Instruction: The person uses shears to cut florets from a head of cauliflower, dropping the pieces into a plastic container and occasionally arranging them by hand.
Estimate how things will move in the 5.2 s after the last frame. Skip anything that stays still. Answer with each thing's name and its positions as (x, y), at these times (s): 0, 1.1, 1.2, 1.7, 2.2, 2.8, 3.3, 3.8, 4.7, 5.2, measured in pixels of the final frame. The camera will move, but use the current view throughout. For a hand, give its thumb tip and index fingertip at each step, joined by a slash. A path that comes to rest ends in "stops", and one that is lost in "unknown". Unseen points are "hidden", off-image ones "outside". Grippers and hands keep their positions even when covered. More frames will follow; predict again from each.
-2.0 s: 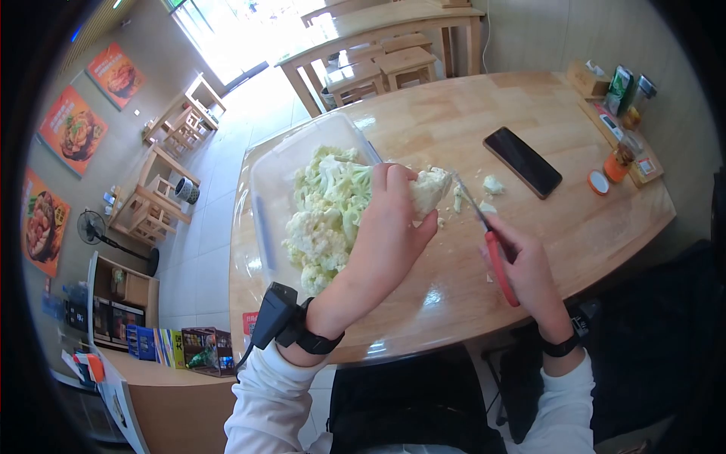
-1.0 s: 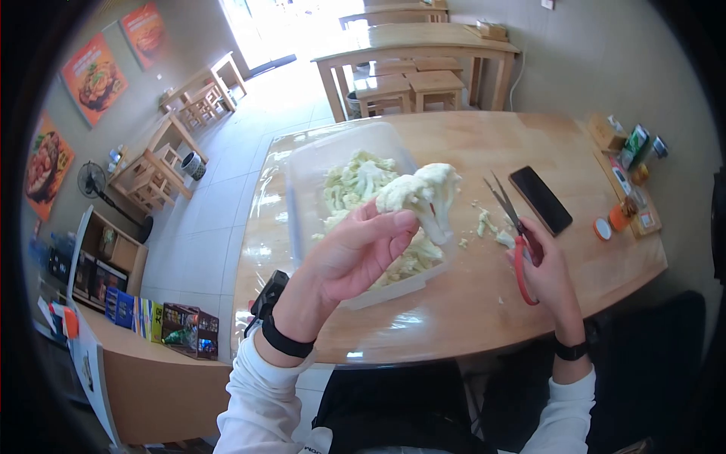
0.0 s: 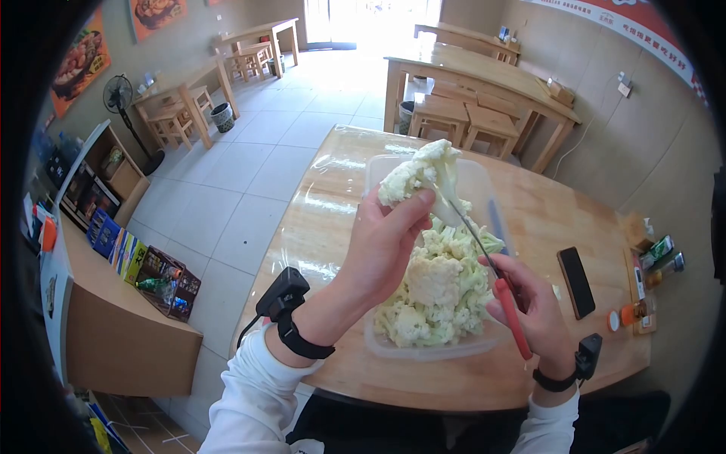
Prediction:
red-handled kitchen shears: (496, 272) (493, 274) (492, 275) (508, 265) (506, 271) (499, 279) (500, 278) (499, 280) (530, 234) (541, 231)
long-stemmed cauliflower floret: (423, 176) (426, 181) (421, 186) (431, 179) (441, 192) (438, 188) (443, 195) (446, 198) (485, 253) (517, 240)
left hand: (422, 188)/(429, 178) (426, 196)/(434, 190) (426, 196)/(432, 188) (443, 204)/(431, 172) (450, 212)/(451, 185) (446, 208)/(446, 184) (451, 217)/(453, 190) (453, 222)/(455, 196) (473, 272)/(489, 221) (451, 238)/(450, 176)
right hand: (482, 307)/(489, 258) (482, 299)/(483, 261) (483, 300)/(480, 265) (496, 293)/(501, 249) (495, 302)/(501, 253) (486, 306)/(491, 260) (490, 305)/(495, 263) (489, 304)/(495, 274) (489, 273)/(512, 218) (515, 269)/(522, 216)

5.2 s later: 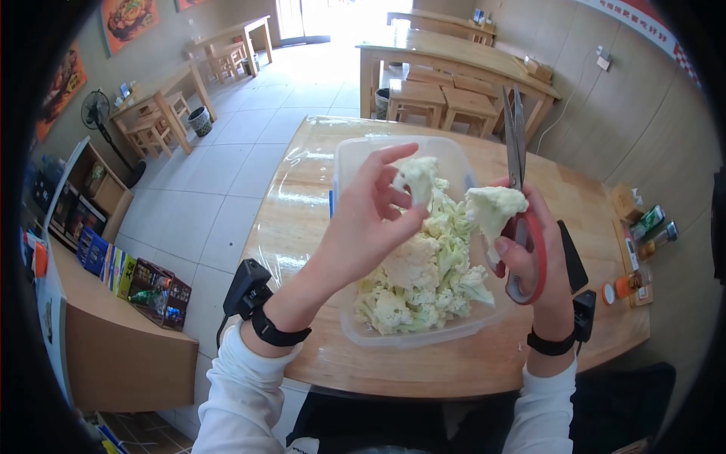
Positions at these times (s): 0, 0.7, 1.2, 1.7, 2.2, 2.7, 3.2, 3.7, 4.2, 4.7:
red-handled kitchen shears: (518, 200) (502, 197) (483, 243) (483, 244) (490, 186) (487, 147) (497, 157) (487, 165) (537, 225) (504, 213)
long-stemmed cauliflower floret: (493, 211) (437, 184) (390, 141) (392, 143) (448, 204) (429, 171) hidden hidden hidden hidden
large cauliflower floret: (412, 261) (412, 261) (412, 261) (412, 261) (412, 261) (412, 261) (414, 231) (420, 202) (386, 160) (424, 211)
left hand: (421, 214)/(415, 151) (440, 214)/(429, 160) (403, 186)/(374, 108) (405, 182)/(388, 122) (442, 231)/(439, 167) (396, 186)/(391, 142) (422, 256)/(417, 213) (400, 180)/(437, 174) (415, 194)/(367, 103) (426, 192)/(445, 188)
right hand: (494, 242)/(496, 186) (480, 230)/(496, 177) (478, 274)/(480, 217) (478, 274)/(478, 220) (459, 230)/(483, 169) (464, 182)/(481, 143) (478, 178)/(488, 145) (470, 187)/(478, 154) (529, 260)/(534, 201) (473, 242)/(496, 184)

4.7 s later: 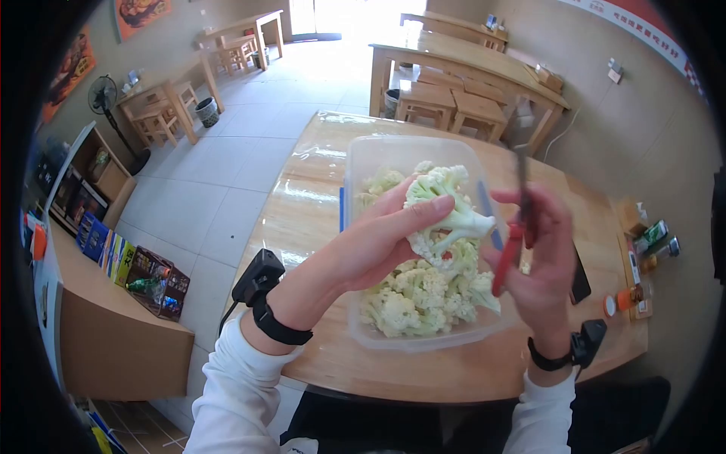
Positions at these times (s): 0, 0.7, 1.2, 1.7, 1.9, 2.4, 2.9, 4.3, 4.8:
red-handled kitchen shears: (522, 220) (502, 220) (508, 208) (510, 207) (512, 207) (491, 238) (485, 249) (518, 207) (544, 189)
large cauliflower floret: (442, 213) (462, 204) (461, 213) (460, 225) (460, 221) (383, 136) (403, 145) (469, 229) (431, 220)
left hand: (447, 195)/(463, 192) (465, 224)/(451, 180) (470, 227)/(451, 191) (471, 242)/(456, 196) (469, 236)/(457, 193) (378, 151)/(387, 119) (406, 172)/(392, 111) (473, 243)/(469, 201) (445, 240)/(460, 190)
right hand: (488, 248)/(516, 190) (474, 230)/(481, 199) (470, 232)/(493, 191) (472, 244)/(501, 191) (470, 242)/(496, 190) (476, 285)/(483, 218) (468, 284)/(468, 227) (478, 251)/(504, 188) (513, 226)/(523, 183)

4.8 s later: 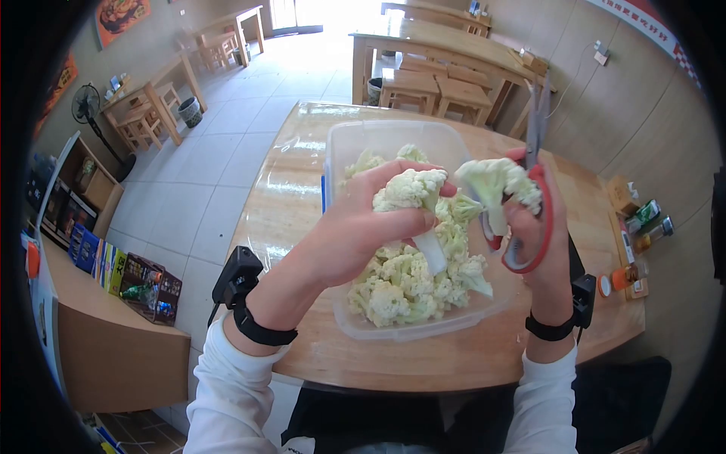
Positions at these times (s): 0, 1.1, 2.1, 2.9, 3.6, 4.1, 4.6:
red-handled kitchen shears: (532, 166) (480, 226) (520, 208) (520, 202) (503, 226) (499, 231) (497, 202)
large cauliflower floret: (413, 202) (362, 180) (384, 208) (437, 182) (386, 149) (392, 149) (447, 209)
left hand: (429, 222)/(443, 169) (367, 139)/(386, 122) (401, 158)/(417, 155) (459, 221)/(444, 160) (420, 182)/(383, 99) (420, 183)/(396, 116) (461, 243)/(455, 181)
right hand: (501, 206)/(509, 160) (460, 268)/(464, 204) (494, 241)/(495, 198) (473, 233)/(495, 184) (498, 254)/(502, 205) (500, 253)/(501, 217) (456, 232)/(481, 178)

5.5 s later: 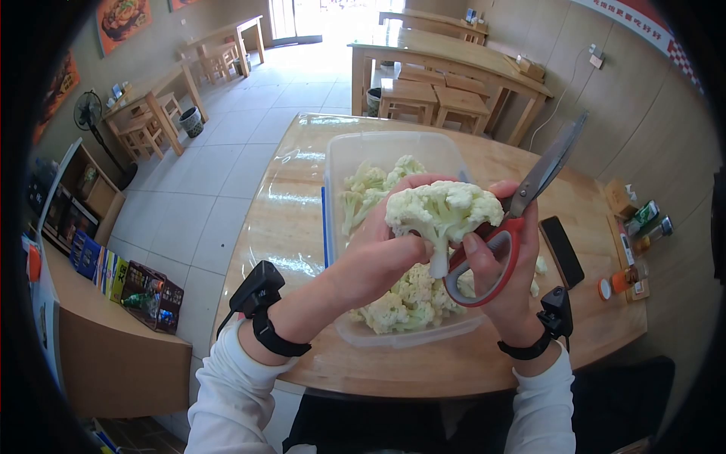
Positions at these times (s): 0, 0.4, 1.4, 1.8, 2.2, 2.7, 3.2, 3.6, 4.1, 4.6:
red-handled kitchen shears: (515, 210) (526, 213) (481, 231) (474, 236) (469, 243) (463, 232) (514, 195) (525, 190) (576, 195) (541, 213)
clear plastic container with blue clips: (404, 239) (404, 239) (404, 239) (404, 239) (404, 239) (404, 239) (404, 239) (410, 252) (446, 295) (446, 295)
large cauliflower floret: (444, 213) (455, 204) (371, 125) (381, 129) (380, 132) (381, 152) hidden hidden hidden hidden
bunch of cauliflower florets: hidden hidden hidden hidden hidden hidden hidden hidden (427, 276) (439, 266)
left hand: (431, 248)/(451, 184) (444, 222)/(436, 184) (360, 152)/(367, 108) (368, 153)/(376, 116) (374, 154)/(375, 116) (395, 162)/(395, 126) (360, 197)/(386, 149) (328, 226)/(327, 182) (370, 330)/(403, 317) (422, 272)/(421, 246)
right hand: (463, 239)/(495, 188) (470, 230)/(509, 189) (458, 273)/(462, 210) (455, 276)/(454, 214) (450, 270)/(447, 231) (447, 257)/(446, 232) (491, 209)/(495, 180) (513, 206)/(516, 187) (551, 209)/(550, 181) (520, 223)/(519, 188)

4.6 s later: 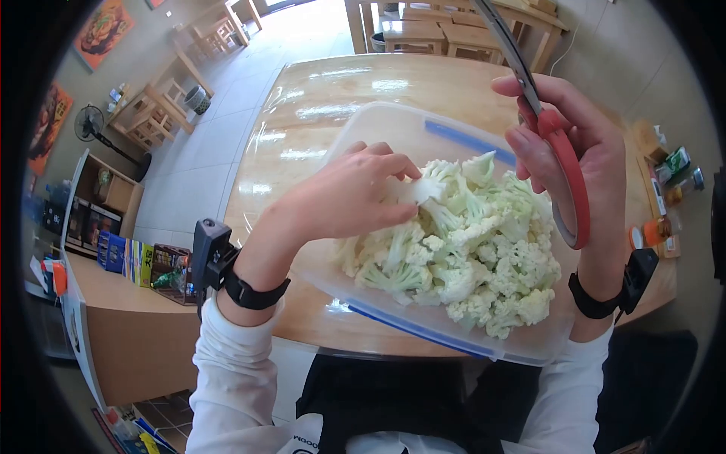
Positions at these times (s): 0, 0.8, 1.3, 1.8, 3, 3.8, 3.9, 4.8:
red-handled kitchen shears: (540, 113) (525, 103) (543, 96) (592, 96) (629, 159) (612, 160) (614, 159) (622, 246)
bunch of cauliflower florets: (425, 199) (438, 160) (481, 169) (537, 140) (570, 142) (552, 142) (545, 140) hidden
left hand: (406, 206)/(406, 177) (442, 168)/(469, 91) (488, 149)/(533, 73) outside (441, 222)/(480, 223) (418, 241)/(423, 235) (417, 235)/(422, 230) (623, 170)/(614, 169)
right hand: (511, 128)/(501, 81) (480, 187)/(504, 58) (491, 172)/(521, 46) (553, 132)/(560, 62) (634, 118)/(625, 93) (621, 110)/(607, 76) (613, 103)/(594, 67) (607, 270)/(618, 227)

